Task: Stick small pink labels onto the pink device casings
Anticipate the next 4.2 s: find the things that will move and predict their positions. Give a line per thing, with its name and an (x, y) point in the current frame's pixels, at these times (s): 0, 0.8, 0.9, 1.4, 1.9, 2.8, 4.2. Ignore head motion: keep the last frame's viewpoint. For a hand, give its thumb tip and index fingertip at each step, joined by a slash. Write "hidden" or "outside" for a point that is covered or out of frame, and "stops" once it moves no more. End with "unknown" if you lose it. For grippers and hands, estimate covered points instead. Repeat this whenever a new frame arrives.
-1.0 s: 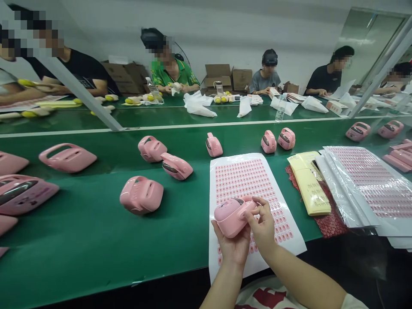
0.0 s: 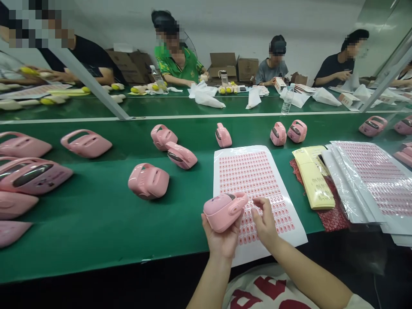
pink device casing with handle: (224, 211) (206, 215) (214, 219) (242, 236) (243, 235) (244, 235) (231, 212)
left hand: (205, 212)/(219, 198) (185, 225)/(198, 203) (209, 235)/(202, 204) (238, 258)/(231, 217) (239, 260)/(230, 220) (247, 252)/(234, 219) (214, 210)/(233, 199)
right hand: (253, 210)/(252, 203) (235, 249)/(236, 253) (245, 228)/(246, 232) (244, 226)/(245, 229) (244, 224)/(248, 227) (242, 234)/(243, 202) (247, 215)/(240, 210)

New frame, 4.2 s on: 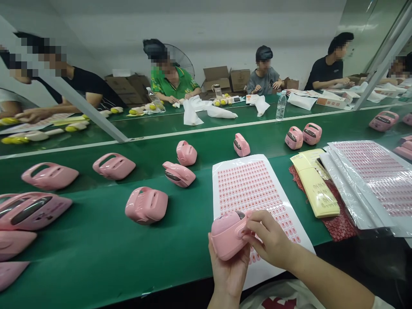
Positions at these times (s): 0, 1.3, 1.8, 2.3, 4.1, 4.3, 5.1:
pink device casing with handle: (230, 235) (277, 127) (293, 132) stops
pink device casing with handle: (294, 137) (294, 137) (300, 135) (286, 139) (281, 159) stops
pink device casing with handle: (241, 145) (241, 145) (241, 145) (241, 145) (245, 215) (246, 215) (249, 207)
left hand: (214, 230)/(232, 218) (250, 212)/(249, 199) unknown
right hand: (247, 235)/(239, 232) (273, 140)/(274, 141) (305, 133)/(306, 133) (290, 142)/(294, 150) (298, 153)/(300, 151) (297, 154)/(301, 152) (275, 186)/(277, 191)

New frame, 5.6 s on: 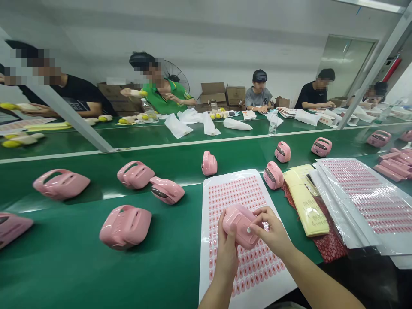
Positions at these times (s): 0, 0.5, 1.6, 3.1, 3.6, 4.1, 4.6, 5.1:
pink device casing with handle: (241, 227) (242, 225) (227, 231) (236, 219) (223, 237) (226, 238) (225, 241) (228, 242)
left hand: (230, 220)/(224, 210) (230, 218)/(225, 210) (209, 229)/(223, 215) (214, 215)/(231, 207) (208, 239)/(221, 222) (214, 242)/(227, 225) (220, 239)/(230, 219) (218, 243)/(227, 227)
right hand: (248, 225)/(251, 229) (253, 230)/(248, 237) (277, 202)/(274, 200) (223, 302)/outside (236, 239)/(237, 244) (236, 239)/(236, 246) (237, 246)/(233, 243) (234, 245)/(239, 222)

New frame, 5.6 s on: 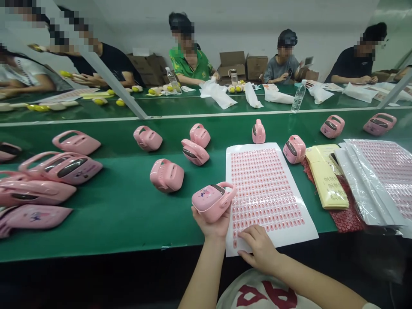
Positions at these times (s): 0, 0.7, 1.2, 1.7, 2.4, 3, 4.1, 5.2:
pink device casing with handle: (212, 202) (240, 216) (249, 224) (250, 226) (251, 226) (251, 226) (252, 227) (250, 199)
left hand: (193, 207)/(209, 191) (244, 239)/(222, 196) (254, 247)/(244, 204) (257, 249)/(248, 205) (257, 249)/(249, 205) (258, 250)/(247, 204) (257, 247)/(247, 207) (238, 200)/(232, 180)
right hand: (239, 250)/(237, 237) (259, 203)/(259, 208) (254, 214)/(257, 218) (263, 217)/(259, 218) (263, 221)/(258, 217) (261, 215)/(262, 220) (260, 221)/(260, 217) (261, 177)/(266, 184)

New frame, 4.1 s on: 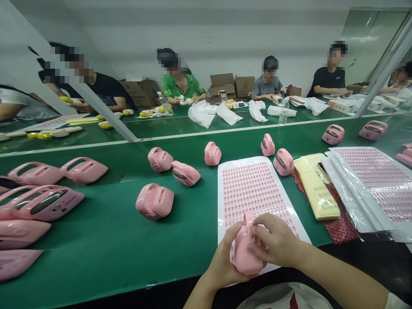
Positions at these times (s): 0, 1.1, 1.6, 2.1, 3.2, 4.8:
pink device casing with handle: (248, 246) (244, 214) (251, 148) (263, 147) stops
pink device casing with handle: (267, 145) (267, 145) (267, 145) (266, 136) (182, 211) hidden
left hand: (252, 271)/(239, 227) (230, 220)/(224, 199) unknown
right hand: (251, 242)/(252, 237) (252, 193)/(258, 200) (247, 143)/(250, 143) (275, 133)/(279, 132) (197, 191)/(192, 187) (288, 164)/(289, 163)

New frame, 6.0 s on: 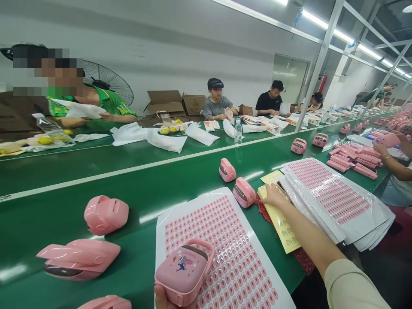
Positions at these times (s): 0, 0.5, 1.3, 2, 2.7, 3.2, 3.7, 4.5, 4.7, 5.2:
pink device casing with handle: (185, 271) (186, 271) (187, 269) (192, 267) (210, 266) (205, 268) (194, 280) (176, 300) outside outside
white sheet of pink labels: (214, 251) (214, 251) (214, 251) (214, 251) (214, 251) (214, 251) (214, 251) (220, 279) (216, 293) (212, 295)
yellow sticker sheet: (283, 216) (282, 217) (279, 218) (275, 219) (275, 219) (275, 219) (280, 211) stops
left hand: (152, 288)/(166, 264) (156, 284)/(169, 260) (165, 280)/(170, 256) (168, 270)/(181, 251) (188, 265)/(190, 246) (176, 267)/(191, 247) unknown

